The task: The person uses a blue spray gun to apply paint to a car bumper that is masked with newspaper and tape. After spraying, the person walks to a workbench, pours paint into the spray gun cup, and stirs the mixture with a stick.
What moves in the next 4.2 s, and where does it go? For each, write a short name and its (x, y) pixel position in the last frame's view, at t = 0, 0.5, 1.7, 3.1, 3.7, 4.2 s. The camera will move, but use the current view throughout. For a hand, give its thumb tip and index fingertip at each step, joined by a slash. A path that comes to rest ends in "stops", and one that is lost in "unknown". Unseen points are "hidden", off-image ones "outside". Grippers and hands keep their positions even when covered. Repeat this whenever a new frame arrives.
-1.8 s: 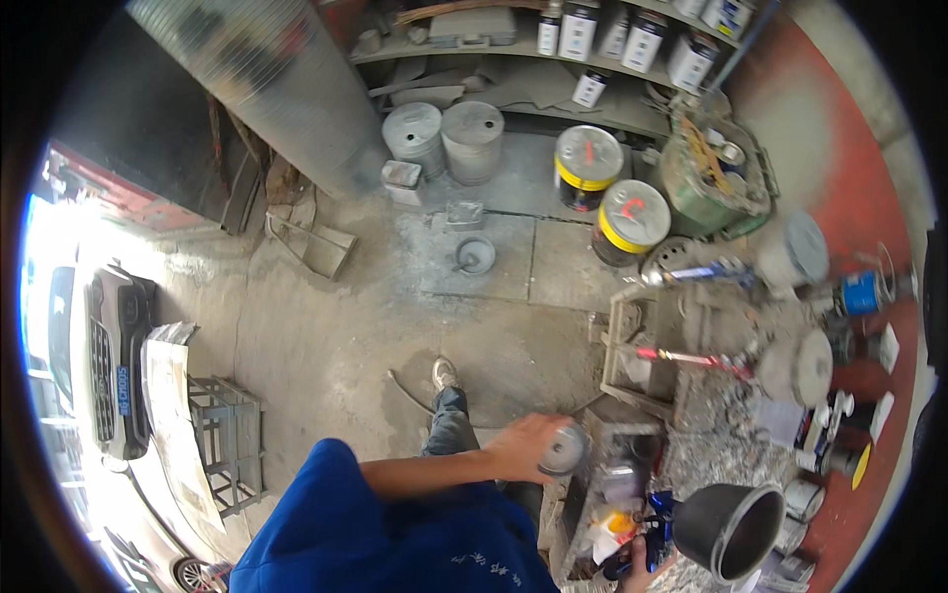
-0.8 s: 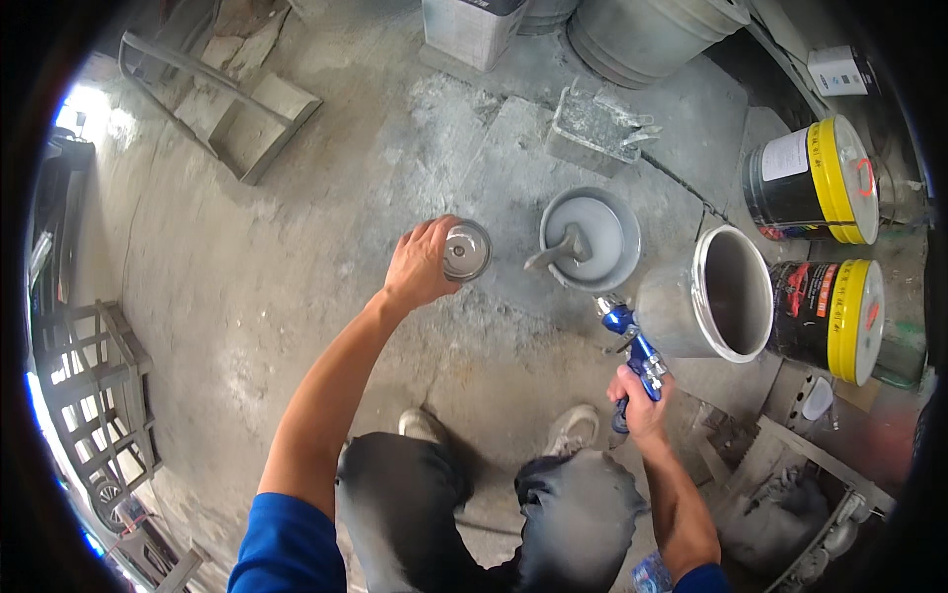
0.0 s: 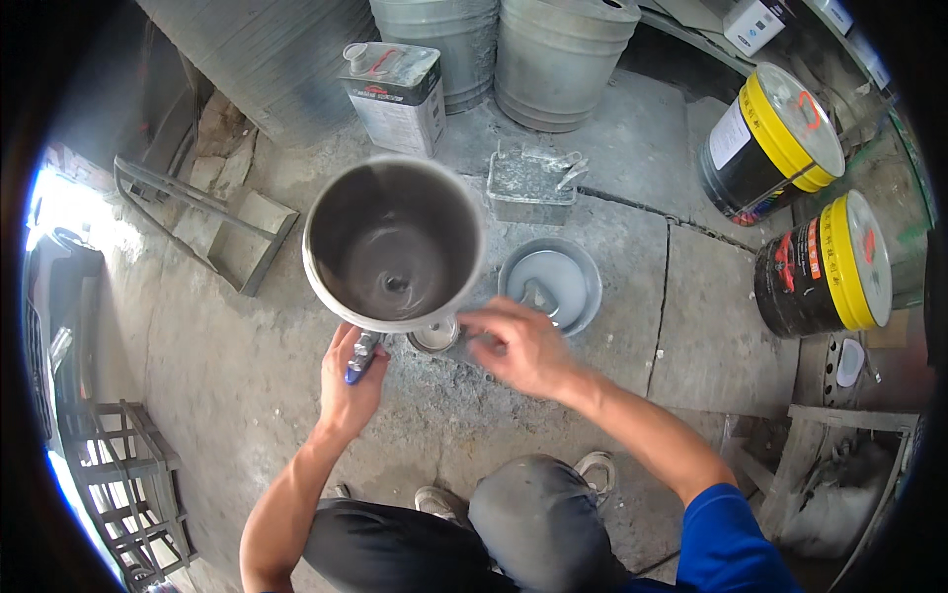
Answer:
blue spray gun with grey cup: (385, 289) (415, 323) (472, 320) (456, 291) (434, 306) (420, 313)
grey paint brush: (536, 298) (570, 275) (553, 266) (575, 287) (562, 313) (575, 296)
left hand: (381, 357)/(376, 338) (383, 381)/(372, 379) (437, 368)/(403, 370) (412, 332)/(387, 334) (392, 333)/(374, 330) (389, 339)/(364, 342)
right hand: (473, 349)/(459, 318) (564, 276)/(568, 267) (587, 263)/(573, 263) (609, 282)/(592, 290) (600, 317)/(583, 311) (581, 308)/(579, 298)

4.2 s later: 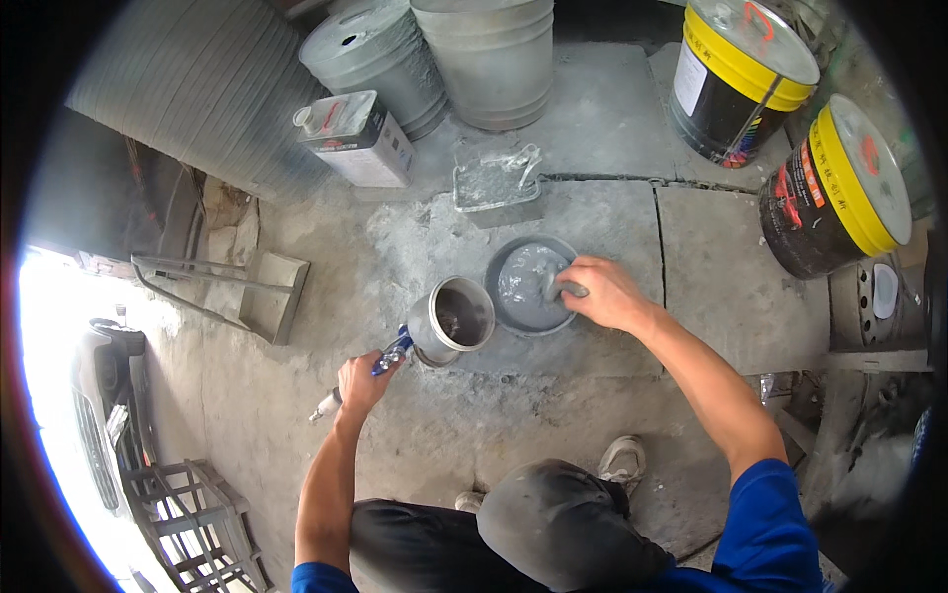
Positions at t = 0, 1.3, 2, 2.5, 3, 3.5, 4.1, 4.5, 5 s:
blue spray gun with grey cup: (425, 332) (419, 326) (431, 329) (437, 331) (394, 239) (391, 190) (415, 301) (439, 307) (421, 321)
grey paint brush: (563, 286) (475, 326) (512, 326) (501, 322) (562, 284) (560, 302) (558, 300) (497, 276) (483, 298)
left hand: (401, 361)/(381, 368) (405, 354)/(383, 365) (397, 363)/(386, 358) (403, 363)/(390, 360) (373, 299)/(358, 293) (344, 251)/(333, 235) (391, 347)/(377, 356) (409, 347)/(393, 351) (391, 360)/(382, 361)
right hand: (567, 298)/(564, 288) (471, 334)/(471, 320) (517, 320)/(521, 315) (507, 307)/(511, 316) (572, 280)/(576, 277) (562, 307)/(571, 309) (557, 305)/(561, 298) (497, 271)/(505, 272) (515, 328)/(522, 316)

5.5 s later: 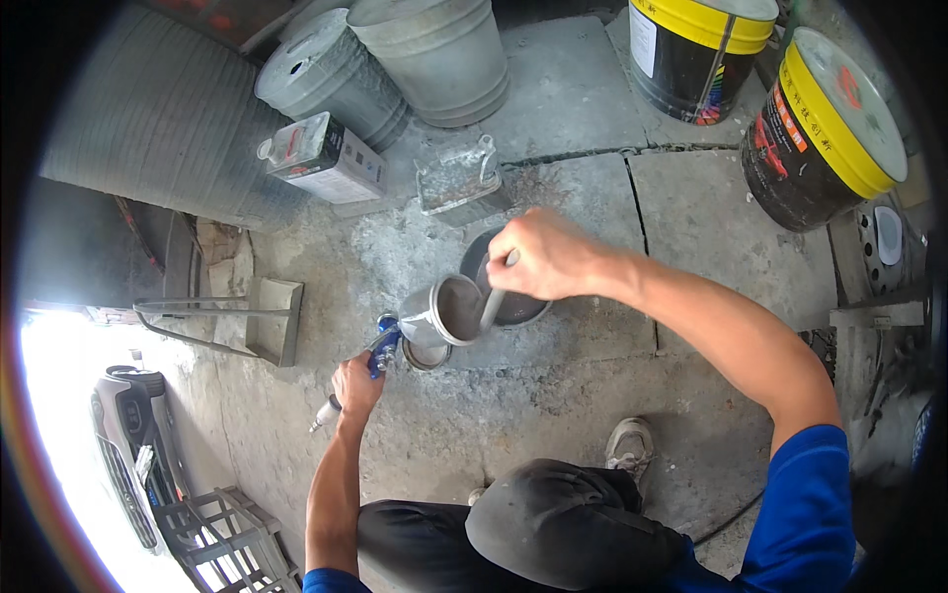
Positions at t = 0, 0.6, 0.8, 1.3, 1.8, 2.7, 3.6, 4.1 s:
blue spray gun with grey cup: (413, 322) (401, 317) (400, 319) (406, 322) (398, 338) (383, 342) (367, 352) (372, 351)
grey paint brush: (495, 299) (519, 275) (526, 284) (443, 302) (460, 311) (418, 320) (408, 321) (428, 343)
right hand: (501, 271)/(513, 275) (545, 284)/(539, 281) (547, 288)/(550, 290) (458, 314)/(477, 315) (480, 297)/(485, 297) (440, 308)/(464, 325) (431, 320)/(444, 317) (461, 332)/(467, 356)

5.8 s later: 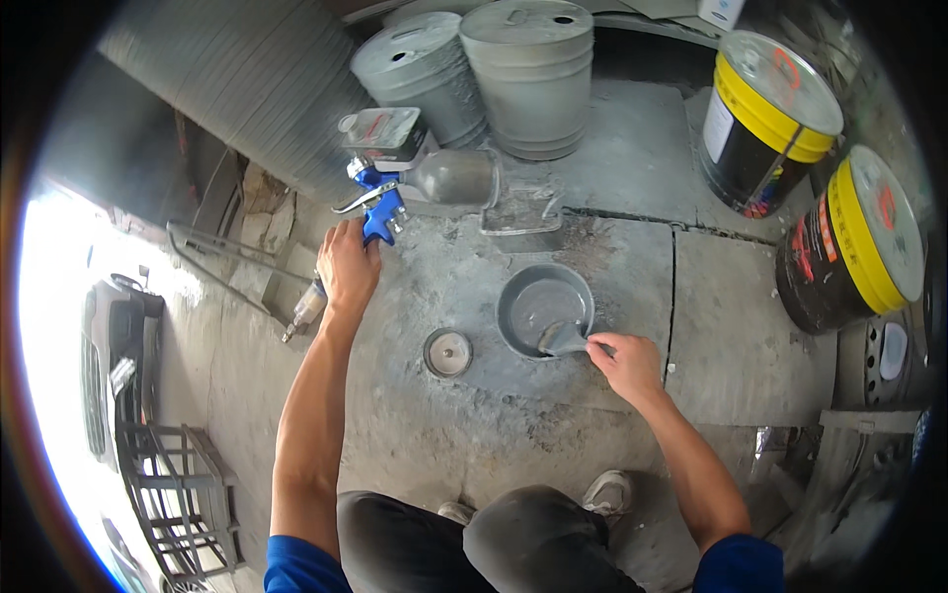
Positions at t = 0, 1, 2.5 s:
blue spray gun with grey cup: (403, 187) (384, 400) (377, 377)
round grey cup lid: (447, 353) (447, 353) (502, 301)
grey paint brush: (570, 342) (562, 322) (578, 311)
left hand: (373, 239)/(364, 222) (393, 448)/(382, 443) (477, 312)/(471, 302)
right hand: (590, 347)/(592, 341) (573, 335)/(581, 319) (582, 312)/(588, 309)

